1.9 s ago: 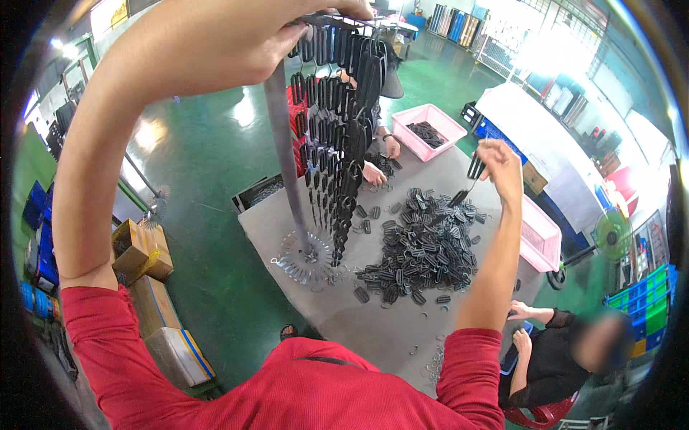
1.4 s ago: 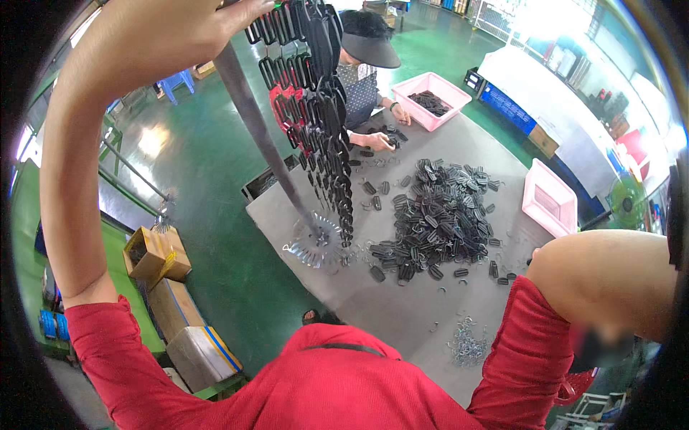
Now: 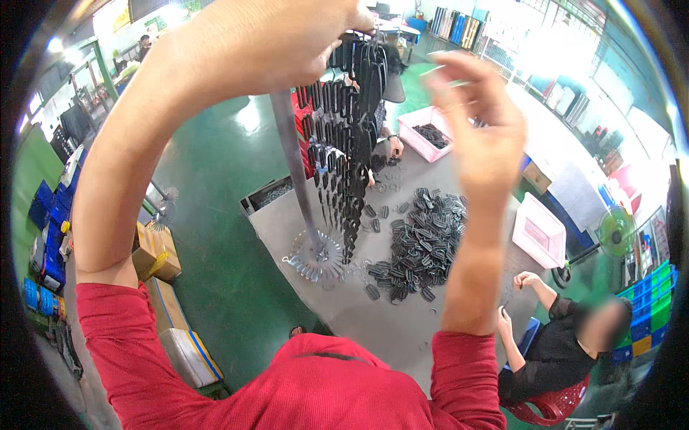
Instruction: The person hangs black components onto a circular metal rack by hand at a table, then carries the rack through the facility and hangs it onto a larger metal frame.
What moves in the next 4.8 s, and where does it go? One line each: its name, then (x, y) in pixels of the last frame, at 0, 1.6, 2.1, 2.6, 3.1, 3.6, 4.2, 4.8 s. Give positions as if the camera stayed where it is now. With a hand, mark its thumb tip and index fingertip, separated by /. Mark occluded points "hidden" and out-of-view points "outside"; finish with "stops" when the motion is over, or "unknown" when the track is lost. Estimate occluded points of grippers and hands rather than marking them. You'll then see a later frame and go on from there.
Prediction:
metal rack with spoked discs: (292, 156) hidden (324, 148) (307, 146) (318, 145) (309, 139) (310, 138) (320, 140)
chain of black buckles: hidden hidden (379, 169) (446, 180) hidden hidden hidden hidden
right hand: (438, 82)/(441, 59) (481, 137)/(486, 136) (389, 66)/(396, 60) (485, 112)/(480, 111) (418, 83)/(432, 64) (446, 81)/(434, 78) (446, 104)/(453, 94) (400, 60)/(389, 64)

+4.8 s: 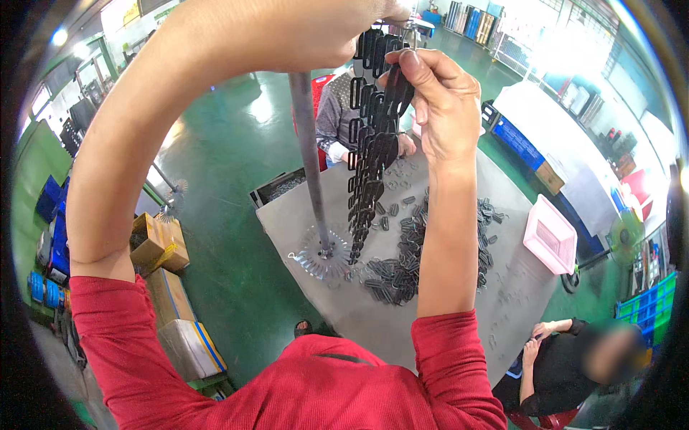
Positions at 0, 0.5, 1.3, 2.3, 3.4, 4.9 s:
chain of black buckles: (388, 145) (472, 192) hidden hidden hidden hidden
left hand: (345, 20)/(368, 19) (343, 26)/(373, 9) (339, 17)/(377, 25) (344, 17)/(395, 12) (330, 28)/(380, 7) (336, 26)/(355, 33)
right hand: (402, 55)/(390, 59) (497, 140)/(493, 141) (395, 58)/(391, 50) (388, 64)/(402, 44) (419, 87)/(430, 71) (389, 59)/(388, 53)

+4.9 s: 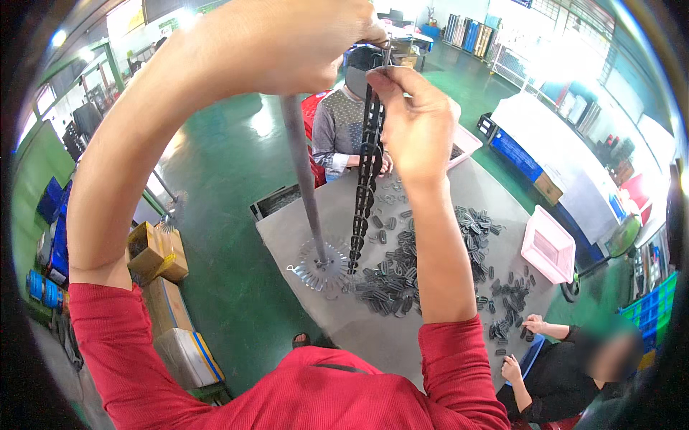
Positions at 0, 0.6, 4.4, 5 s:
metal rack with spoked discs: (300, 161) (301, 157) (179, 119) (200, 97)
chain of black buckles: (367, 167) (460, 199) hidden hidden
left hand: (326, 51)/(344, 57) (325, 47)/(375, 26) (138, 92)/(153, 80) (179, 54)/(187, 49)
right hand: (378, 79)/(378, 72) (483, 147)/(486, 146) (160, 65)/(165, 68) (189, 72)/(191, 74)

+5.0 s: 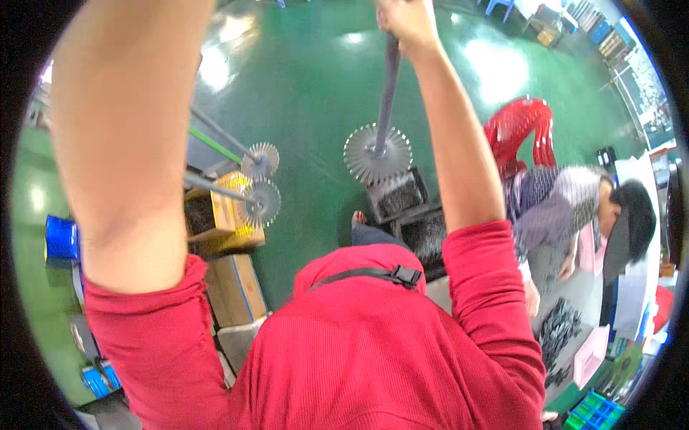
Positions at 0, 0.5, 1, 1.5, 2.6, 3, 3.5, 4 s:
metal rack with spoked discs: (389, 75) (332, 19) outside outside (333, 59) (340, 30) outside outside
metal rack with spoked discs: (205, 184) (205, 184) (205, 184) (205, 184) (143, 190) (133, 159) (297, 168) (364, 115)
left hand: outside outside outside outside (326, 69)/(341, 65) (344, 39)/(350, 37) outside outside
right hand: outside outside/(320, 2) outside (322, 8)/(317, 8) (67, 197)/(58, 194) (43, 137)/(33, 168) (311, 57)/(311, 62) (371, 14)/(386, 9)

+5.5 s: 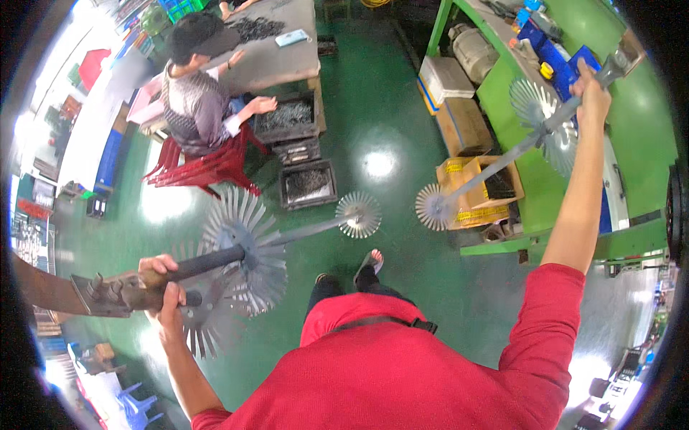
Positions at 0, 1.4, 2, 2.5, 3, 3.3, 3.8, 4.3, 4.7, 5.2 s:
metal rack with spoked discs: (205, 301) (194, 293) (218, 296) (278, 382) (494, 399) (554, 387) (614, 356) (639, 336) (648, 325) hidden
metal rack with spoked discs: (274, 241) (272, 323) (274, 362) (348, 424) (512, 411) (563, 387) (612, 360) (637, 337) (645, 329) hidden
metal rack with spoked discs: (517, 153) outside (218, 421) outside outside outside outside outside (586, 414) (612, 388)
left hand: (172, 282)/(158, 267) (218, 276)/(217, 270) (250, 304)/(246, 299) (315, 385)/(316, 386) (534, 385)/(542, 383) (581, 368)/(588, 364) (628, 340)/(632, 336) (647, 323)/(651, 319) (653, 315)/(656, 312) unknown
right hand: (578, 55)/(577, 61) outside outside outside outside unknown

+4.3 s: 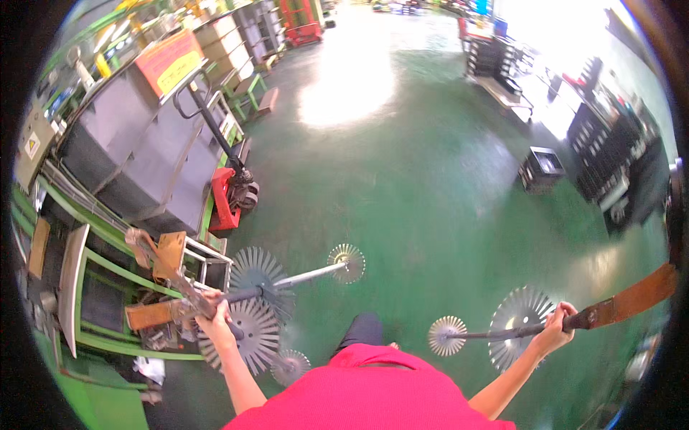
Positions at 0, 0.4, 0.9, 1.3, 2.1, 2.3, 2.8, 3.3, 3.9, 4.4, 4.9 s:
metal rack with spoked discs: (243, 336) (296, 184) (334, 85) (345, 56) (359, 28) (359, 26) (362, 19) (361, 13) (361, 7) stops
metal rack with spoked discs: (280, 285) (329, 156) (351, 77) (358, 53) (365, 27) (365, 25) (365, 18) (365, 13) (364, 8) stops
metal rack with spoked discs: (501, 334) (496, 203) (462, 100) (436, 60) (414, 33) (414, 32) (409, 22) (401, 17) (394, 10) (387, 5) (383, 3)
left hand: (223, 303)/(212, 296) (288, 159)/(281, 152) (326, 76)/(322, 71) (340, 51)/(335, 47) (354, 25)/(352, 23) (356, 24)/(354, 22) (359, 17)/(358, 16) (359, 12)/(357, 11) (359, 7)/(358, 6) (357, 5)/(356, 4) (355, 3)/(354, 2)
right hand: (563, 307)/(563, 307) (539, 179)/(540, 176) (486, 83)/(486, 82) (452, 48)/(453, 45) (420, 26)/(420, 26) (421, 25)/(421, 25) (412, 18)/(412, 18) (405, 13)/(405, 13) (398, 7)/(397, 6) (392, 3)/(391, 2) (386, 1)/(386, 1)

